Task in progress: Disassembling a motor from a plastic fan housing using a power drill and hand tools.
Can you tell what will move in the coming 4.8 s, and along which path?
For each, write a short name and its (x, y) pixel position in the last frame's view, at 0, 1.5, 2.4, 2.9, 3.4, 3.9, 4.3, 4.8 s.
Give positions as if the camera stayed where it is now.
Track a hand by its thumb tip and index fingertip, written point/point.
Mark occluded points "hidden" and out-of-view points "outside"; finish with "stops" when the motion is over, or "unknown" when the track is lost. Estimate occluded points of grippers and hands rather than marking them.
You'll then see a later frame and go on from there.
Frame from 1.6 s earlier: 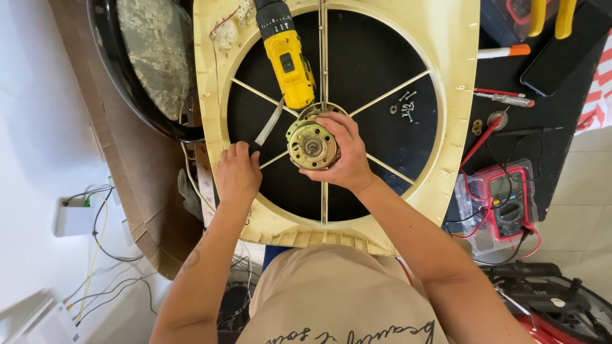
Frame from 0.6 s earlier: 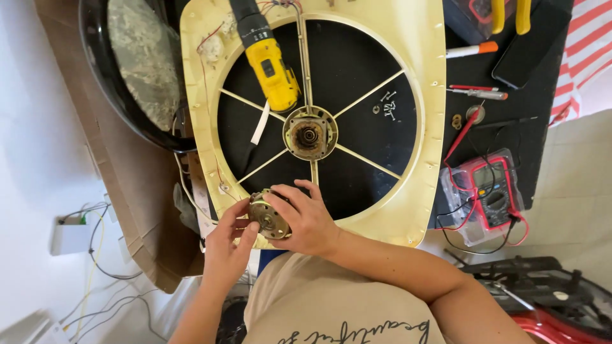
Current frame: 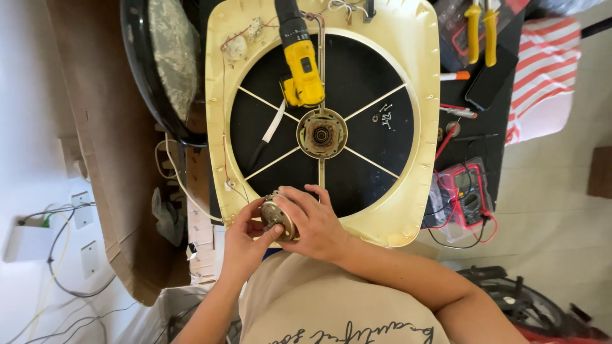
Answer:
metal motor end cap with rotor and shaft: (278, 219) (406, 256) (455, 293) (516, 305) (537, 324) outside outside (500, 323)
left hand: (282, 227)/(262, 200) (356, 260)/(398, 219) (401, 283)/(458, 244) outside/(523, 260) outside/(564, 310) outside/(572, 328) outside/(560, 333) outside/(505, 281)
right hand: (273, 229)/(272, 196) (424, 316)/(433, 221) outside/(510, 278) (537, 340)/(557, 302) (524, 321)/(554, 293) outside/(550, 309) outside/(535, 299) outside/(519, 287)

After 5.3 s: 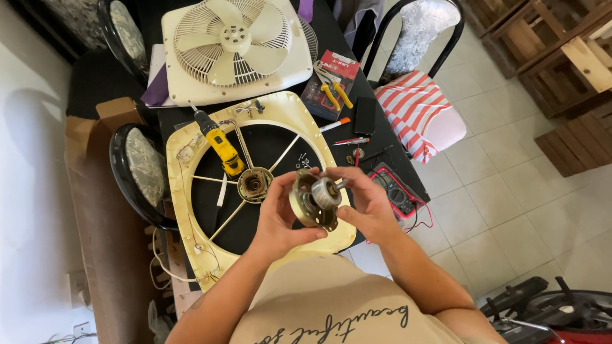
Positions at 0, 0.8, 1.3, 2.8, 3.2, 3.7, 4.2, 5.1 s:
metal motor end cap with rotor and shaft: (317, 199) (323, 211) (321, 213) outside outside outside outside outside
left hand: (328, 237)/(304, 174) (332, 249)/(310, 182) (330, 250)/(310, 184) outside outside outside outside outside
right hand: (331, 216)/(327, 170) (340, 227)/(338, 189) (344, 213)/(332, 198) outside outside outside outside outside

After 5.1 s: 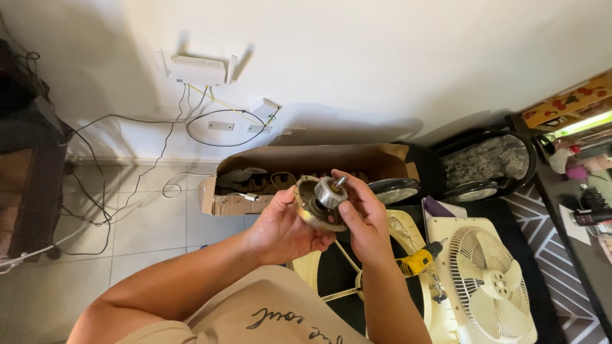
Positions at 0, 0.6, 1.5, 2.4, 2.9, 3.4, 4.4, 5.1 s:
metal motor end cap with rotor and shaft: (322, 201) (324, 206) (341, 215) (342, 209) (342, 209) (343, 211) (340, 215) (347, 222)
left hand: (295, 183)/(331, 211) (299, 185)/(339, 221) (319, 195)/(362, 224) (323, 206)/(343, 200) (339, 222)/(337, 187) (339, 223)/(338, 192) (333, 231)/(341, 193) (332, 235)/(351, 195)
right hand: (341, 201)/(337, 175) (366, 199)/(347, 186) (408, 203)/(358, 201) (364, 219)/(361, 186) (350, 225)/(357, 189) (366, 212)/(356, 198) (339, 241)/(353, 204) (349, 242)/(368, 212)

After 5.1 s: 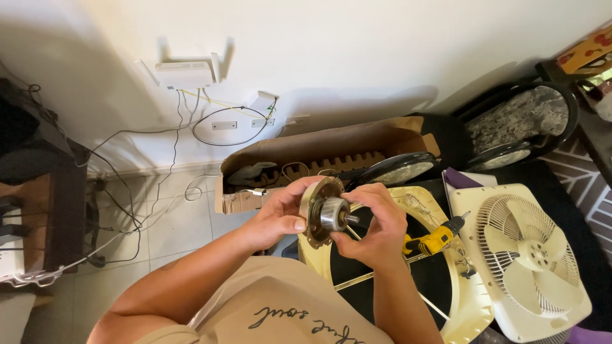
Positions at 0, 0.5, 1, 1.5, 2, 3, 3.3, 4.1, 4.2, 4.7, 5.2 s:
metal motor end cap with rotor and shaft: (325, 211) (327, 201) (325, 199) (329, 201) (331, 201) (317, 205) (315, 202) (317, 206) (318, 207) (321, 211) (291, 204)
left hand: (307, 227)/(331, 181) (328, 236)/(317, 170) (330, 228)/(321, 168) (308, 191)/(309, 172) (335, 238)/(327, 168) (310, 201)/(320, 192) (304, 198)/(318, 190) (315, 208)/(317, 188) (317, 211)/(317, 189) (322, 213)/(319, 195) (284, 204)/(293, 188)
right hand: (326, 232)/(346, 198) (339, 217)/(342, 186) (344, 207)/(336, 189) (339, 215)/(347, 188) (341, 214)/(344, 190) (320, 223)/(336, 192) (320, 218)/(330, 218) (314, 227)/(325, 189) (315, 222)/(324, 193) (357, 192)/(339, 193) (333, 238)/(324, 238)

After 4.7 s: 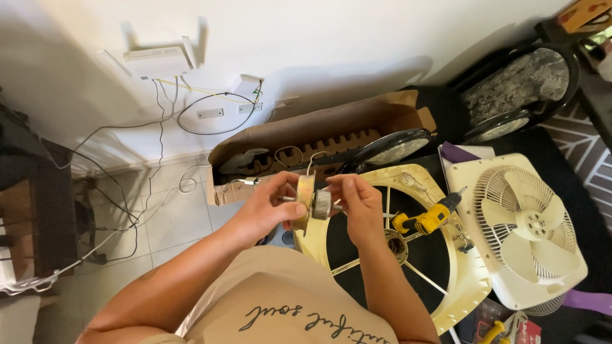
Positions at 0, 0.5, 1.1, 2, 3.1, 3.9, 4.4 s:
metal motor end cap with rotor and shaft: (311, 202) (279, 196) (352, 226) (439, 260) (423, 253) stops
left hand: (311, 205)/(309, 185) (271, 198)/(282, 179) (352, 210)/(356, 230) (340, 248)/(339, 248) (349, 274)/(344, 276) (338, 257)/(335, 258) (370, 239)/(388, 226)
right hand: (348, 179)/(329, 181) (327, 226)/(317, 227) (341, 244)/(371, 210) (420, 259)/(451, 267) (416, 252)/(421, 265) (424, 267)/(422, 271) (378, 258)/(409, 257)

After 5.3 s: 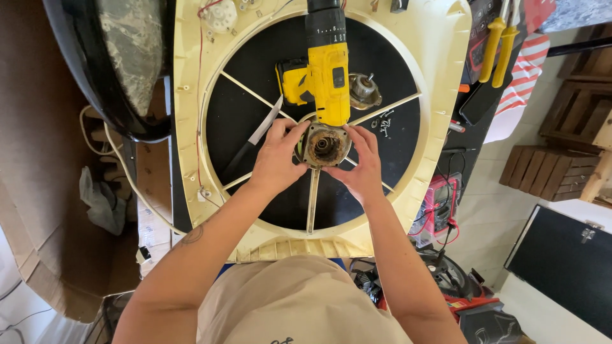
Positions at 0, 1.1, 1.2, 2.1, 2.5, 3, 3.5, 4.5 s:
square motor stator with copper windings: (325, 146) (324, 147) (325, 147) (334, 145) (333, 144) (339, 138) (345, 132) (357, 123)
left hand: (306, 164)/(307, 123) (307, 167)/(305, 124) (307, 168)/(307, 125) (319, 167)/(313, 121) (325, 170)/(312, 119) (315, 146)/(310, 124) (322, 136)/(315, 120) (332, 127)/(327, 118)
right hand: (323, 167)/(346, 126) (323, 171)/(347, 129) (324, 172)/(348, 130) (329, 173)/(354, 124) (328, 172)/(350, 123) (331, 166)/(347, 121) (352, 141)/(351, 120) (376, 116)/(355, 127)

